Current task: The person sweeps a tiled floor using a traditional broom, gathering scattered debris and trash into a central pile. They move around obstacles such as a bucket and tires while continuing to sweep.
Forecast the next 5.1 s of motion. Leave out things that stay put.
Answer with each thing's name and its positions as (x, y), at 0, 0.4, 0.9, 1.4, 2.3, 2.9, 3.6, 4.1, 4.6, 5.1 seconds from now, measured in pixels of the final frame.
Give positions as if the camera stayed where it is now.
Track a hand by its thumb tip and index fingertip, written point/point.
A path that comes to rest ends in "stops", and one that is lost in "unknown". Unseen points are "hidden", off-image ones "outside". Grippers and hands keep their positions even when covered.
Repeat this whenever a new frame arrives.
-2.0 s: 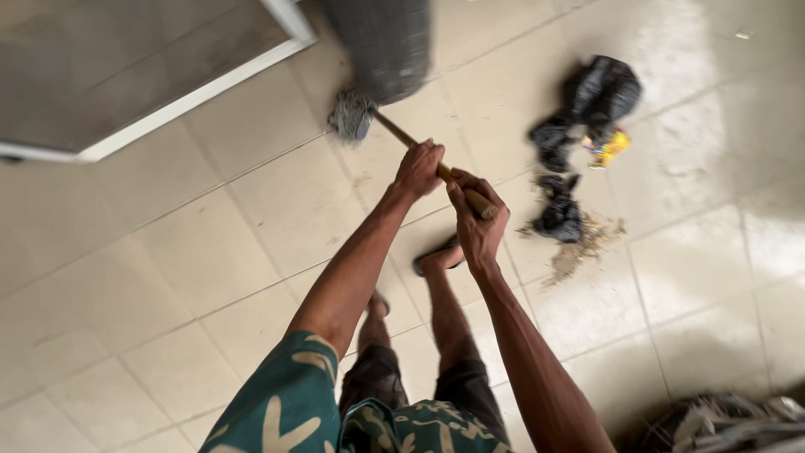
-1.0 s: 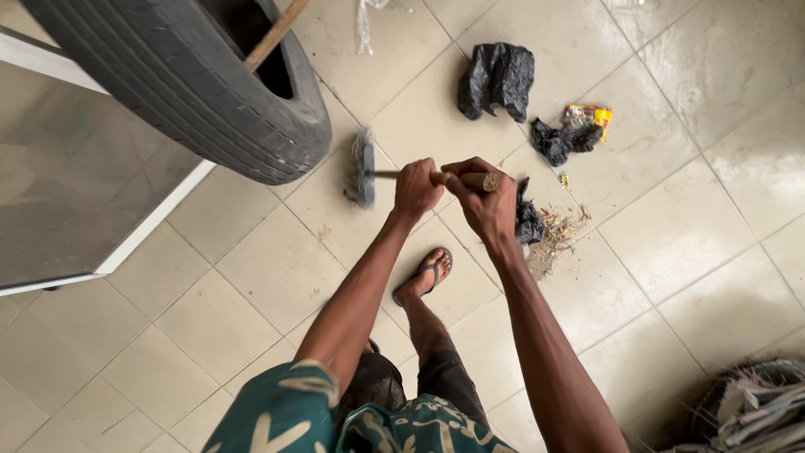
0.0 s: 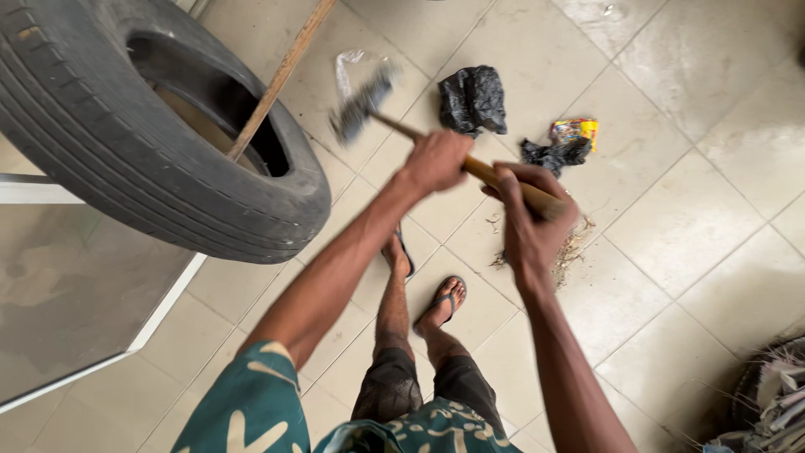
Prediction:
wooden-handled broom: (421, 138) (339, 88) (411, 111) (379, 99) (559, 219) (458, 254) (578, 244) (429, 106) (508, 100) (482, 72)
large black plastic bag: (473, 101) (473, 101) (473, 101) (473, 101) (553, 141) (469, 90) (469, 90) (469, 90) (493, 80) (561, 118)
small crumpled black plastic bag: (555, 154) (555, 154) (555, 154) (555, 154) (576, 156) stops
clear plastic strip: (346, 70) (346, 70) (414, 88) hidden hidden (550, 132) stops
left hand: (454, 164)/(457, 161) (367, 124)/(370, 120) (451, 131)/(450, 124) (417, 128)/(420, 128) (582, 221)/(575, 223) (491, 258)/(488, 255) (610, 260)/(599, 257) (462, 132)/(460, 127) (537, 134)/(532, 130) (527, 111)/(524, 107)
right hand: (505, 170)/(501, 167) (387, 127)/(386, 125) (448, 123)/(449, 116) (431, 128)/(430, 124) (595, 241)/(597, 237) (532, 290)/(533, 282) (661, 289)/(663, 283) (508, 134)/(507, 126) (544, 100)/(549, 97) (595, 36)/(596, 36)

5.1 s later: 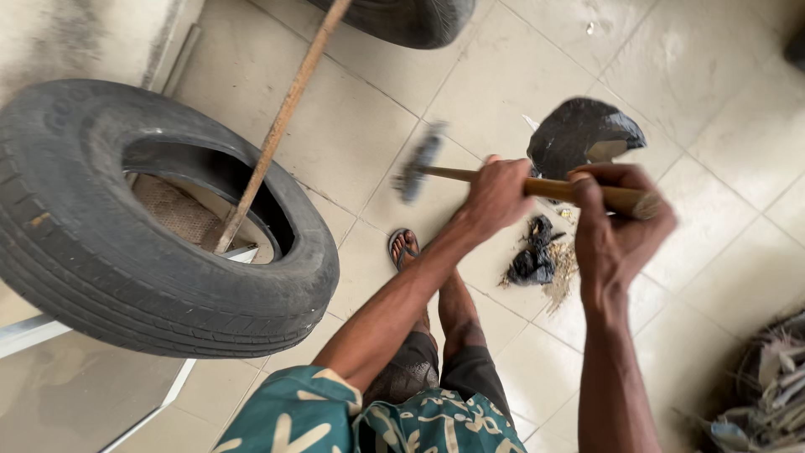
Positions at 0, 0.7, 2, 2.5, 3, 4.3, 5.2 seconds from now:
wooden-handled broom: (478, 177) (353, 132) (535, 110) (652, 151) outside outside outside
large black plastic bag: (581, 136) (581, 136) (581, 136) (717, 78) outside stops
left hand: (524, 193)/(521, 191) (386, 149)/(386, 140) (558, 136)/(561, 136) (662, 174)/(655, 177) (659, 53)/(663, 48) outside outside
right hand: (588, 182)/(588, 176) (429, 160)/(428, 156) (624, 132)/(625, 122) (721, 154)/(723, 151) (788, 16)/(784, 12) outside outside

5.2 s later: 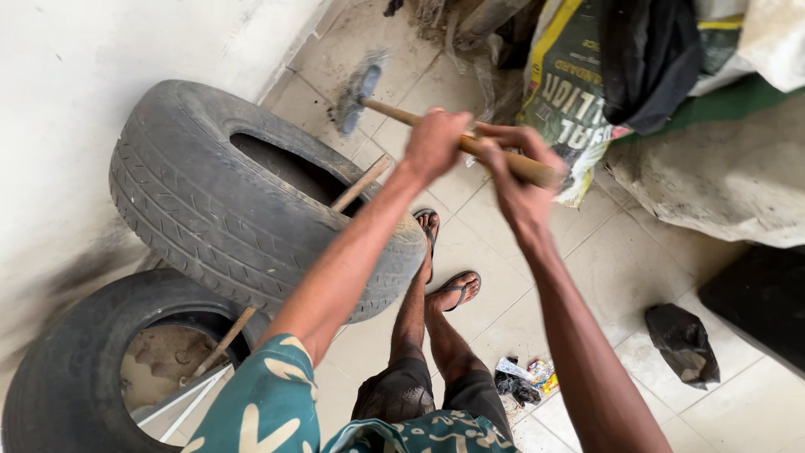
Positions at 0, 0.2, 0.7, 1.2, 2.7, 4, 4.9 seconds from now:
wooden-handled broom: (418, 122) (356, 108) (456, 110) (435, 66) (520, 74) (517, 182) (597, 314)
crinkled clear plastic film: (478, 69) (478, 69) (478, 69) hidden hidden hidden (546, 222)
white wrapper scrap: hidden hidden hidden (472, 110) (472, 110) (494, 197) (530, 301)
left hand: (462, 130)/(462, 132) (402, 114)/(396, 122) (503, 123)/(496, 118) (479, 83)/(476, 70) (556, 97)/(557, 92) (535, 205)/(532, 207) (615, 336)/(612, 334)
right hand: (489, 145)/(490, 142) (397, 113)/(402, 115) (470, 104)/(479, 100) (478, 60)/(482, 62) (581, 82)/(584, 88) (559, 206)/(564, 209) (660, 357)/(661, 358)

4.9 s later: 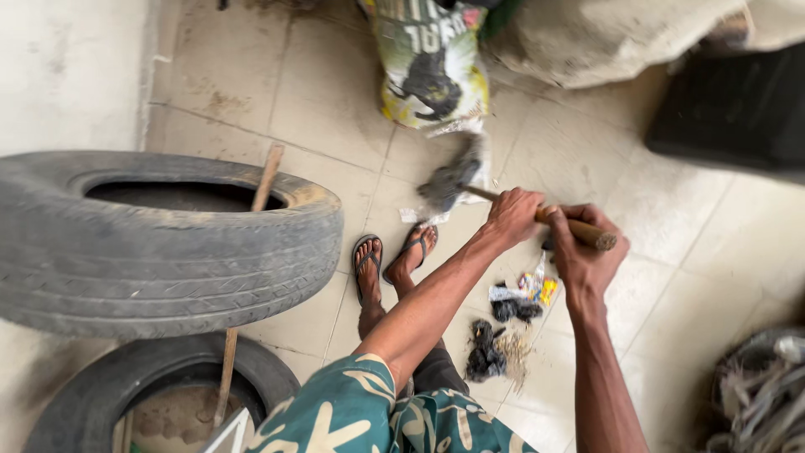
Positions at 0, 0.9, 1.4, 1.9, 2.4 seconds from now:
wooden-handled broom: (501, 199) (522, 237) (506, 242) (566, 312) (577, 271)
crinkled clear plastic film: (470, 141) (523, 168) (579, 190) stops
white wrapper scrap: (421, 214) (482, 275) (521, 314) (529, 316) (569, 350)
left hand: (537, 214)/(535, 213) (556, 256)/(552, 258) (527, 259)/(531, 257) (577, 330)/(582, 328) (583, 280)/(587, 280)
right hand: (553, 209)/(559, 210) (554, 261)/(560, 262) (563, 293)/(566, 292) (610, 351)/(612, 354) (642, 325)/(639, 330)

